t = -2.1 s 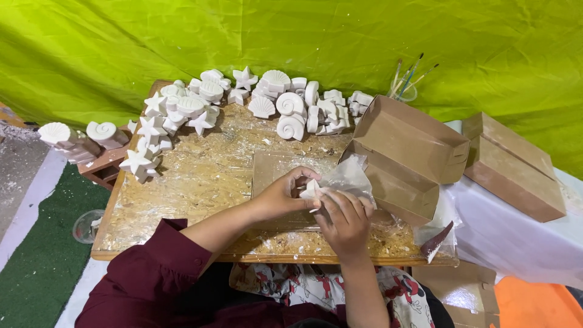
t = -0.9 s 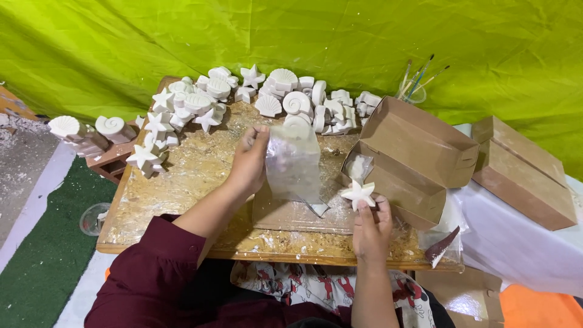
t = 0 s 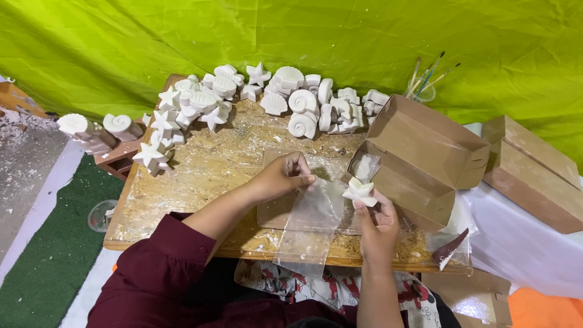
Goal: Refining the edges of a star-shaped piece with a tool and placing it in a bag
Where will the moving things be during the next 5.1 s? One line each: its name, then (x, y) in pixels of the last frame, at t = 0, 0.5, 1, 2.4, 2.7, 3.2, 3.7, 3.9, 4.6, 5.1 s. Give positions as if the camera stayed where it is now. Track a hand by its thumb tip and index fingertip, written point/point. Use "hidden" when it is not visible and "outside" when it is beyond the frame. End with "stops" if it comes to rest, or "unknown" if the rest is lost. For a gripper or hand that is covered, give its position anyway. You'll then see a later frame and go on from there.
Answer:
white plaster star: (360, 192) (359, 196) (353, 201) (347, 208) (345, 212) (332, 225) (340, 206) (337, 210) (336, 208) (316, 164)
clear plastic bag: (310, 223) (309, 244) (311, 246) (305, 247) (301, 248) (296, 250) (301, 237) (301, 240) (305, 240) (318, 189)
left hand: (310, 187)/(307, 180) (322, 209)/(322, 201) (321, 213)/(318, 204) (326, 216)/(326, 213) (328, 210)/(326, 211) (324, 214)/(327, 214) (329, 208)/(333, 192) (319, 232)/(328, 217) (329, 216)/(330, 218) (309, 170)/(313, 157)
right hand: (356, 209)/(373, 195) (357, 210)/(374, 196) (354, 216)/(367, 200) (349, 217)/(356, 199) (352, 216)/(352, 202) (340, 225)/(340, 213) (341, 220)/(350, 205) (346, 216)/(358, 208) (335, 216)/(341, 205) (318, 223)/(342, 192)

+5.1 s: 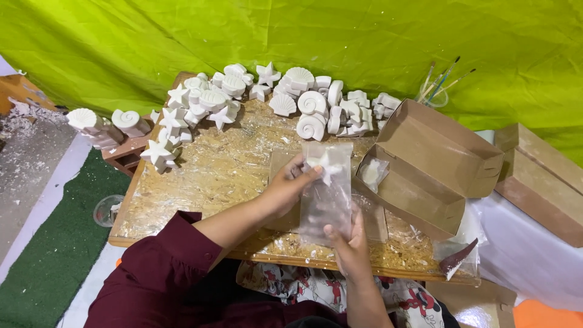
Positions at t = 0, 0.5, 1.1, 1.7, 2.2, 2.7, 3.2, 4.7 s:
white plaster star: (325, 168) (323, 192) (318, 221) (308, 234) (312, 230) (338, 211) (347, 205) (341, 203)
clear plastic bag: (326, 193) (324, 202) (319, 214) (315, 208) (321, 202) (353, 195) (339, 220) (338, 217)
left hand: (319, 173)/(322, 161) (319, 174)/(322, 168) (324, 184)/(322, 182) (320, 180)/(317, 175) (319, 182)/(320, 150) (324, 191)/(332, 181) (324, 198)/(338, 193) (319, 214)/(333, 213)
right hand: (325, 228)/(349, 197) (319, 229)/(323, 214) (317, 237)/(324, 221) (309, 241)/(314, 220) (323, 228)/(320, 220) (354, 216)/(351, 221) (359, 215)/(362, 213) (357, 223)/(356, 214)

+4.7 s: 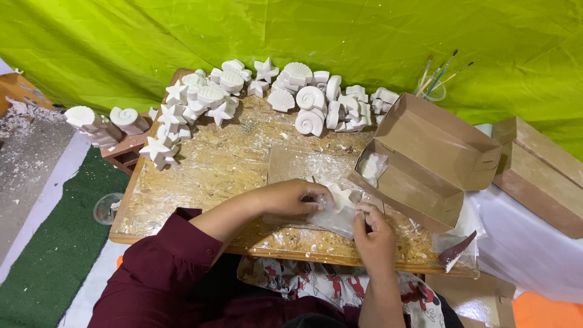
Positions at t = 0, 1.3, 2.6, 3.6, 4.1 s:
white plaster star: (341, 198) (337, 203) (339, 202) (398, 172) (391, 183)
clear plastic bag: (337, 211) (337, 208) (337, 206) (399, 174) (389, 184)
left hand: (319, 209)/(332, 208) (319, 211)/(322, 210) (321, 202)/(330, 194) (328, 193)/(335, 163) (327, 190)/(334, 165)
right hand: (357, 218)/(355, 209) (343, 230)/(346, 217) (333, 221)/(341, 205) (400, 182)/(415, 168) (392, 184)/(398, 185)

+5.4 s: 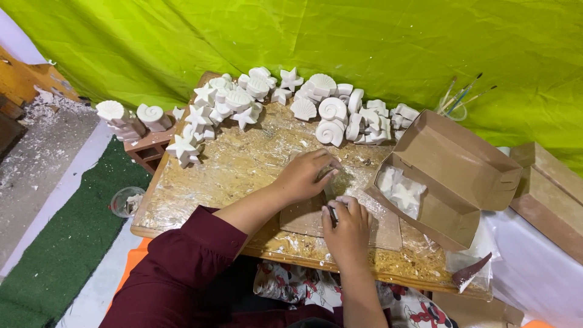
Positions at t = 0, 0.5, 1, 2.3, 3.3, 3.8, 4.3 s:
white plaster scallop shell: (303, 109) (303, 109) (308, 109) (342, 159) (333, 158) (335, 157) (330, 152)
craft knife: (332, 216) (367, 218) (367, 215) (386, 186) (353, 173) (354, 171) (389, 158)
left hand: (331, 176)/(338, 167) (310, 142)/(312, 125) (311, 123)/(308, 95) (329, 143)/(348, 162) (322, 143)/(346, 154) (323, 134)/(348, 151) (314, 138)/(341, 141)
right hand: (324, 210)/(330, 207) (367, 227)/(370, 216) (368, 229)/(369, 220) (380, 189)/(386, 178) (348, 179)/(342, 175) (348, 181)/(342, 174) (378, 167)/(375, 151)

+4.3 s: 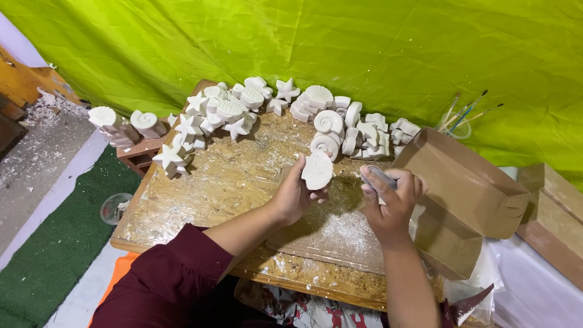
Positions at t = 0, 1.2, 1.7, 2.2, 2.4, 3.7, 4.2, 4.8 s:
white plaster scallop shell: (317, 170) (317, 167) (317, 167) (319, 168) (322, 171) (323, 173) (327, 176) (327, 178)
craft knife: (379, 179) (365, 185) (370, 189) (368, 188) (367, 187) (365, 189) (343, 193) (348, 195)
left hand: (300, 154)/(330, 158) (304, 153)/(328, 171) (306, 154)/(328, 171) (306, 153)/(330, 173) (309, 155)/(332, 176) (308, 156)/(332, 176) (309, 164)/(321, 170) (316, 159)/(336, 179)
right hand: (367, 189)/(365, 171) (360, 193)/(348, 182) (356, 190)/(360, 175) (356, 193)/(365, 170) (362, 197)/(362, 172) (358, 191)/(352, 178) (347, 201)/(340, 187) (340, 202)/(330, 193)

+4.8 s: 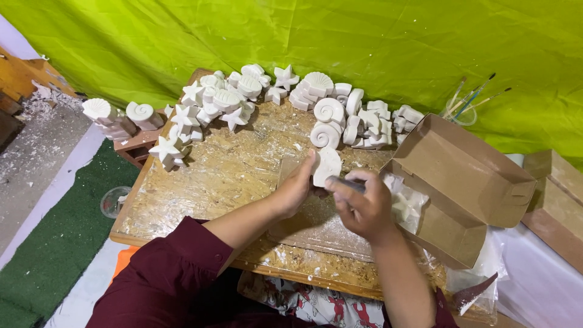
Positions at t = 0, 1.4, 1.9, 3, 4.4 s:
white plaster scallop shell: (326, 168) (326, 173) (326, 179) (325, 182) (328, 186)
craft knife: (348, 185) (353, 174) (355, 176) (353, 185) (348, 176)
left hand: (315, 149)/(336, 169) (313, 149)/(336, 171) (317, 147)/(340, 170) (316, 153)/(341, 189) (319, 165)/(338, 187)
right hand: (340, 192)/(330, 183) (349, 180)/(343, 170) (348, 184)/(343, 176) (343, 194)/(337, 186) (344, 182)/(342, 177)

